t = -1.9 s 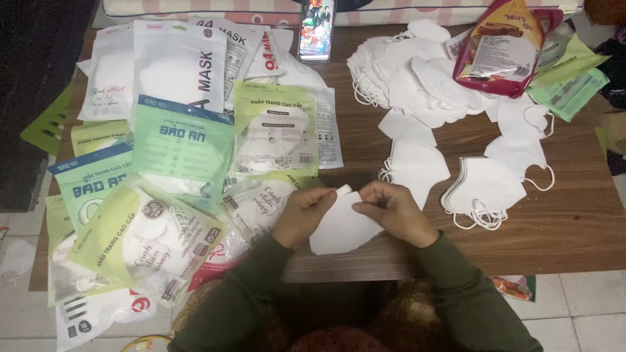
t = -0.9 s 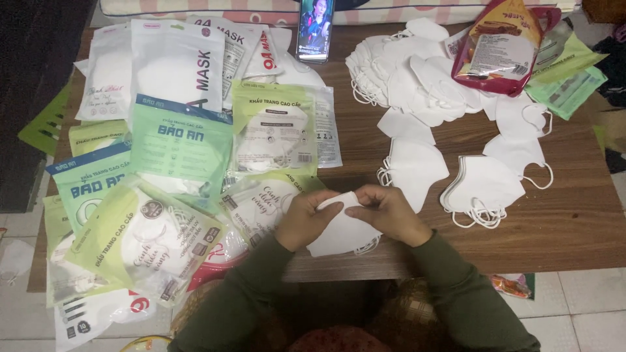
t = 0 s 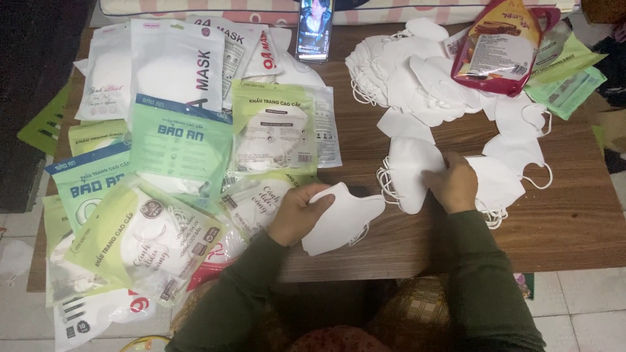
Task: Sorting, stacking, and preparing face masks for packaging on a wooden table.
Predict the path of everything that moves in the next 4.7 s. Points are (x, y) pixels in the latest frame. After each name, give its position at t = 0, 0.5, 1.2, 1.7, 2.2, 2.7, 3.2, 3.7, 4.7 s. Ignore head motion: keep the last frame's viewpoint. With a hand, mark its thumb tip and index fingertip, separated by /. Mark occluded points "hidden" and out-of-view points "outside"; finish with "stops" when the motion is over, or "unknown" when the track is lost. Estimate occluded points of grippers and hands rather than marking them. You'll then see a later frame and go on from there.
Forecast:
white folded face mask: (413, 171) (406, 194) (350, 229) (352, 229) hidden hidden hidden hidden hidden
left hand: (333, 194)/(338, 192) (329, 191)/(334, 187) (338, 195)/(345, 190) (336, 191)/(351, 195) (334, 196)/(338, 188) stops
right hand: (428, 174)/(442, 159) (418, 175)/(422, 167) (353, 212)/(352, 207) (352, 210)/(356, 205) (406, 167)/(414, 159) (416, 176)/(448, 149) (416, 177)/(442, 154) (415, 177)/(437, 162) (431, 158)/(431, 151)

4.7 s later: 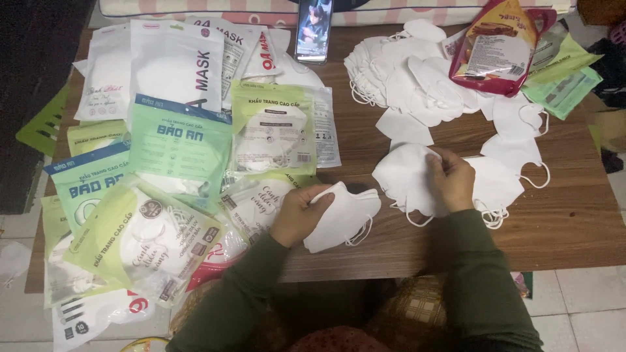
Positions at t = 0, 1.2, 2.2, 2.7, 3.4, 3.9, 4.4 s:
white folded face mask: (406, 178) (351, 226) hidden hidden hidden hidden hidden
white folded face mask: hidden (406, 176) (406, 176) (406, 176) (402, 178) (394, 181) (394, 180)
right hand: (430, 157)/(430, 150) (353, 210)/(353, 204) (421, 182)/(435, 165) (419, 184)/(440, 158) (431, 177)/(432, 167) (403, 179)/(416, 163) (410, 178)/(421, 161)

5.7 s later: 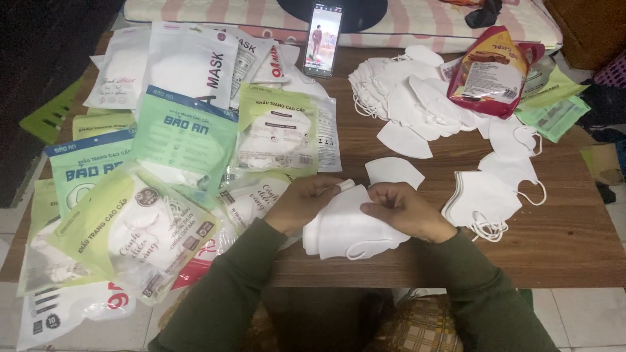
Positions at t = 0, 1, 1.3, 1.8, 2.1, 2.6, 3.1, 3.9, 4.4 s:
stack of white face masks: (333, 223) (341, 231) (341, 234) (342, 194) (346, 212) (336, 204) (331, 200) (346, 221) (356, 215)
white folded face mask: (394, 172) (394, 172) (394, 172) (394, 172) (394, 172) (393, 187) (393, 186) (370, 199) (364, 200)
left hand: (338, 183)/(345, 179) (356, 221)/(349, 194) (345, 210)/(341, 185) (329, 173)/(323, 163) (349, 189)/(337, 172) (335, 184)/(330, 175) (339, 183)/(308, 159) (343, 185)/(348, 179) (340, 185)/(348, 182)
right hand: (364, 206)/(366, 210) (348, 225)/(354, 215) (344, 221)/(348, 204) (349, 187)/(356, 185) (357, 200)/(357, 197) (406, 173)/(411, 164) (402, 177)/(411, 168) (378, 181)/(380, 180) (375, 185)/(376, 185)

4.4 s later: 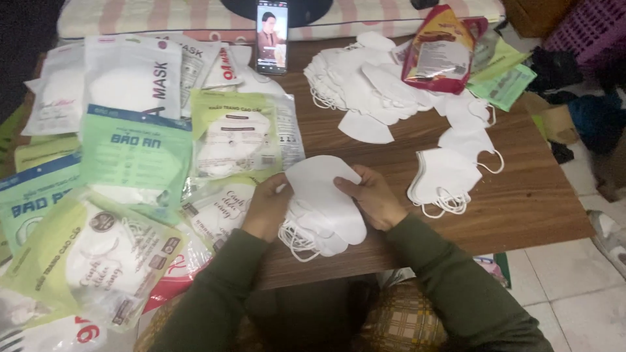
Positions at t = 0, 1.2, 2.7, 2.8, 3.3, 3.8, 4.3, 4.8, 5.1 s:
stack of white face masks: (318, 210) (310, 215) (312, 213) (313, 214) (310, 209) (308, 207) (314, 208) (304, 191) (308, 194)
stack of white face masks: (444, 178) (436, 166) (386, 181) (383, 181) (365, 181) stops
white folded face mask: hidden hidden (404, 171) (404, 171) (405, 175) (362, 191) (331, 193) hidden hidden
left hand: (297, 183)/(306, 178) (307, 183)/(309, 183) (311, 182)/(311, 184) (312, 182)/(312, 183) (311, 176)/(305, 175) (302, 169)/(313, 171) (307, 171)/(315, 172) (277, 160)/(286, 154) (284, 164)/(294, 160)
right hand: (333, 177)/(335, 177) (443, 164)/(466, 139) (403, 177)/(434, 148) (406, 175)/(434, 151) (424, 156)/(427, 151) (372, 157)/(369, 155) (349, 166)/(349, 164) (355, 161)/(355, 161) (395, 169)/(423, 144)

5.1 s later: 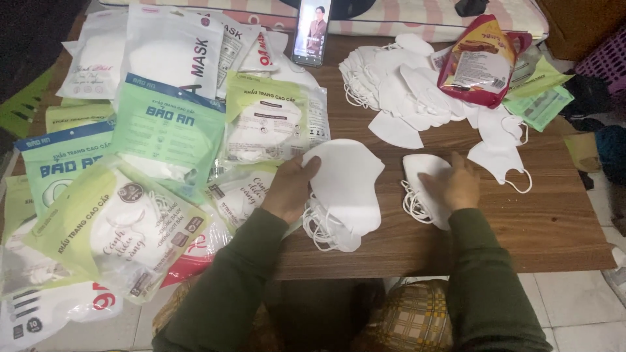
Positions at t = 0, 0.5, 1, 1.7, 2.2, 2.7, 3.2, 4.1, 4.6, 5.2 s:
stack of white face masks: (344, 191) (344, 194) (337, 205) (337, 206) (340, 209) (433, 186) (443, 187) stops
white folded face mask: (427, 182) (429, 183) (373, 189) hidden hidden hidden hidden hidden hidden hidden
light green mask pack with barcode: (266, 120) (266, 120) (266, 120) (266, 120) (266, 120) (266, 120) (268, 124) (324, 139) (306, 128) (281, 94)
green Cánh diều vàng mask pack: (244, 196) (244, 196) (244, 196) (244, 196) (263, 201) (252, 201) (241, 201) (286, 218) (207, 157) (179, 83)
left hand: (317, 157)/(325, 154) (324, 165)/(330, 161) (333, 167)/(336, 165) (301, 147)/(291, 138) (257, 152)/(256, 147) (234, 173)/(227, 161) (246, 165)/(229, 145) (273, 199)/(269, 188) (245, 184)/(252, 184) (230, 124)/(238, 135)
right hand: (422, 175)/(453, 154) (442, 178)/(451, 167) (386, 159)/(388, 155) (341, 187)/(352, 182) (339, 205)/(357, 187) (431, 155)/(447, 140) (289, 109)/(319, 122) (346, 141)/(353, 133) (331, 119)/(346, 111) (295, 145)/(294, 136)

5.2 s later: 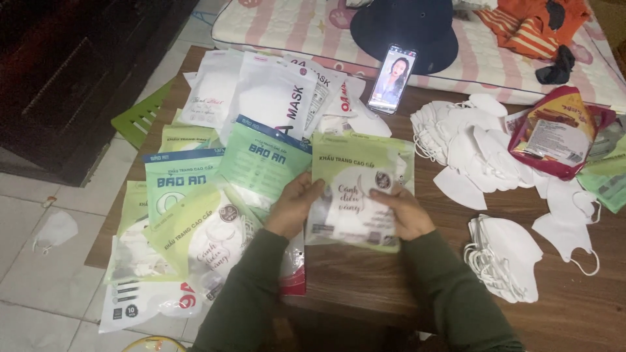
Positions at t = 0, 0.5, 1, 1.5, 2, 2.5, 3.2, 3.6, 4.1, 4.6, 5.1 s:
green Cánh diều vàng mask pack: (356, 198) (358, 178) (399, 179) stops
teal Bảo An mask pack: (264, 164) (268, 169) (280, 162) (356, 149) (356, 169) (326, 168) (293, 180) stops
white 9A mask pack: (274, 97) (274, 97) (274, 97) (274, 97) (278, 107) (269, 102) (358, 164) (347, 169) (336, 173) stops
green Cánh diều vàng mask pack: (203, 238) (203, 238) (203, 238) (203, 238) (203, 238) (203, 238) (203, 238) (210, 249) (193, 244) (163, 256) (200, 234)
red and white mask pack: (291, 266) (291, 266) (291, 266) (291, 266) (291, 266) (291, 266) (291, 266) (291, 266) (291, 266) (258, 264) (330, 236)
left hand: (327, 178)/(331, 188) (251, 156)/(223, 136) (249, 131)/(247, 131) (275, 114)/(271, 108) (262, 109)/(228, 99) (235, 111)/(238, 116) (257, 154)/(252, 142) (175, 219)/(148, 221) (146, 225)/(150, 216) (103, 241)/(110, 233) (150, 213)/(153, 205)
right hand: (368, 195)/(365, 183) (346, 165)/(381, 148) (364, 159)/(387, 140) (363, 162)/(374, 146) (365, 170)/(385, 161) (335, 164)/(363, 147) (370, 168)/(383, 160) (363, 169)/(396, 144) (283, 262)/(296, 234) (275, 246)/(276, 237) (366, 231)/(372, 217)

